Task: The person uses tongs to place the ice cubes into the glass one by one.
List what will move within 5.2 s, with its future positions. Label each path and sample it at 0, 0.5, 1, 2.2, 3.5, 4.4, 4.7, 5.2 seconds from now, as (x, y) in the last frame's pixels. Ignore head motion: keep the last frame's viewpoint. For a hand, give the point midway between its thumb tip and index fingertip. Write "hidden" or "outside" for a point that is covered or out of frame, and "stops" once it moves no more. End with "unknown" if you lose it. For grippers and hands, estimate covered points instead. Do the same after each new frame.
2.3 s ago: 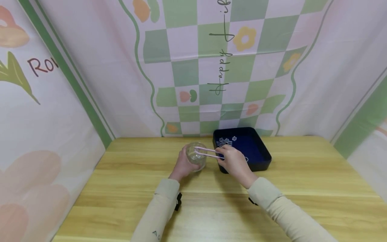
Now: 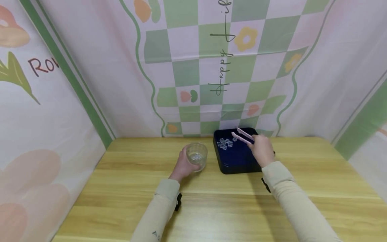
pink and dark tongs: (252, 141) (251, 143) (250, 145) (250, 147) (245, 146) (248, 146) (249, 144) (250, 139)
clear ice cube: (235, 139) (235, 139) (235, 139) (232, 139) (229, 139) (231, 139) (231, 135) (230, 130)
right hand: (258, 141) (259, 147) (258, 149) (258, 149) (252, 148) (255, 147) (256, 143) (257, 139)

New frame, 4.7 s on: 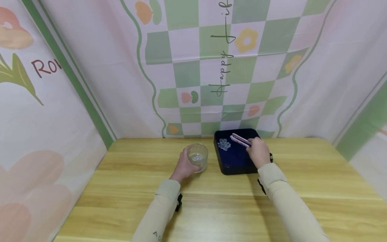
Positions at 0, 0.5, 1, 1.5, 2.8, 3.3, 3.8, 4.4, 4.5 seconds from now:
pink and dark tongs: (250, 145) (250, 140) (242, 142) (229, 149) (221, 153) (235, 142) (247, 143) (247, 149) (246, 149)
clear ice cube: (232, 136) (230, 130) (220, 132) (205, 141) (197, 151) hidden hidden hidden hidden
right hand: (257, 144) (257, 140) (249, 142) (235, 150) (226, 154) (242, 142) (254, 144) (254, 149) (253, 149)

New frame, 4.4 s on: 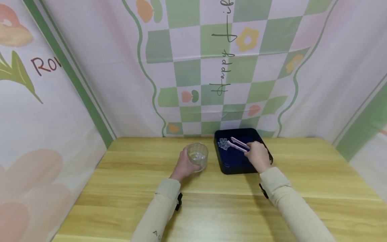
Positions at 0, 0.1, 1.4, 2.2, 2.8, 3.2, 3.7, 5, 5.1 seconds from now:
pink and dark tongs: (247, 149) (247, 149) (246, 151) (247, 150) (252, 148) (248, 143) (231, 146) (221, 155) (221, 155)
clear ice cube: (229, 144) (229, 144) (228, 144) (229, 143) (232, 139) (226, 134) (207, 137) (198, 152) (198, 155)
right hand: (254, 149) (254, 149) (252, 151) (255, 150) (259, 148) (255, 144) (238, 146) (227, 157) (227, 157)

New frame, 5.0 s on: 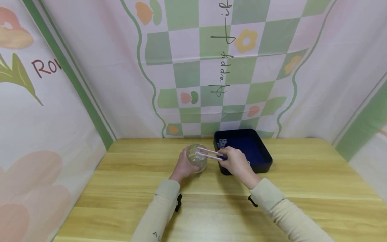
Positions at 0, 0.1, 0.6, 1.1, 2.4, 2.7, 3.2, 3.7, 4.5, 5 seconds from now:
pink and dark tongs: (220, 156) (220, 156) (220, 157) (224, 151) (243, 155) (242, 155) (242, 155) (243, 155) (249, 149) (242, 145)
clear ice cube: (225, 150) (225, 150) (225, 150) (225, 150) (225, 150) (224, 149) (225, 149) (226, 149) (228, 139) (218, 135)
right hand: (227, 157) (227, 157) (226, 158) (231, 152) (249, 155) (249, 156) (248, 156) (249, 156) (255, 150) (248, 146)

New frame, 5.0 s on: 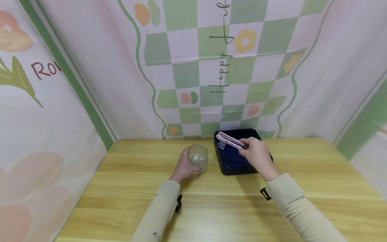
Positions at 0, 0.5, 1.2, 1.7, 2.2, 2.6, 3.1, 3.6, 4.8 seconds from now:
pink and dark tongs: (242, 145) (229, 151) (219, 158) (219, 158) (227, 147) (236, 142) (240, 146) (241, 150) (239, 152)
clear ice cube: (218, 135) (206, 142) (196, 153) (197, 154) hidden hidden hidden hidden hidden
right hand: (248, 146) (235, 151) (225, 159) (225, 158) (234, 148) (243, 142) (248, 145) (247, 151) (245, 152)

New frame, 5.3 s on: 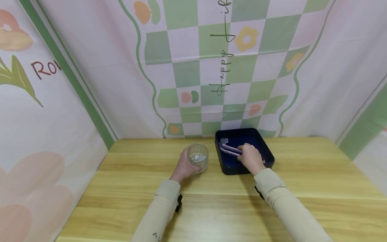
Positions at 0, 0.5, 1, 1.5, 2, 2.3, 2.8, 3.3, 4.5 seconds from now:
pink and dark tongs: (240, 153) (240, 153) (244, 152) (251, 149) (251, 143) (243, 142) (228, 147) (223, 153) (222, 154)
clear ice cube: (222, 147) (221, 147) (224, 144) (230, 140) (229, 133) (219, 133) (203, 139) (199, 148) (199, 149)
right hand: (246, 153) (246, 154) (251, 152) (257, 148) (257, 143) (248, 143) (234, 148) (229, 154) (229, 155)

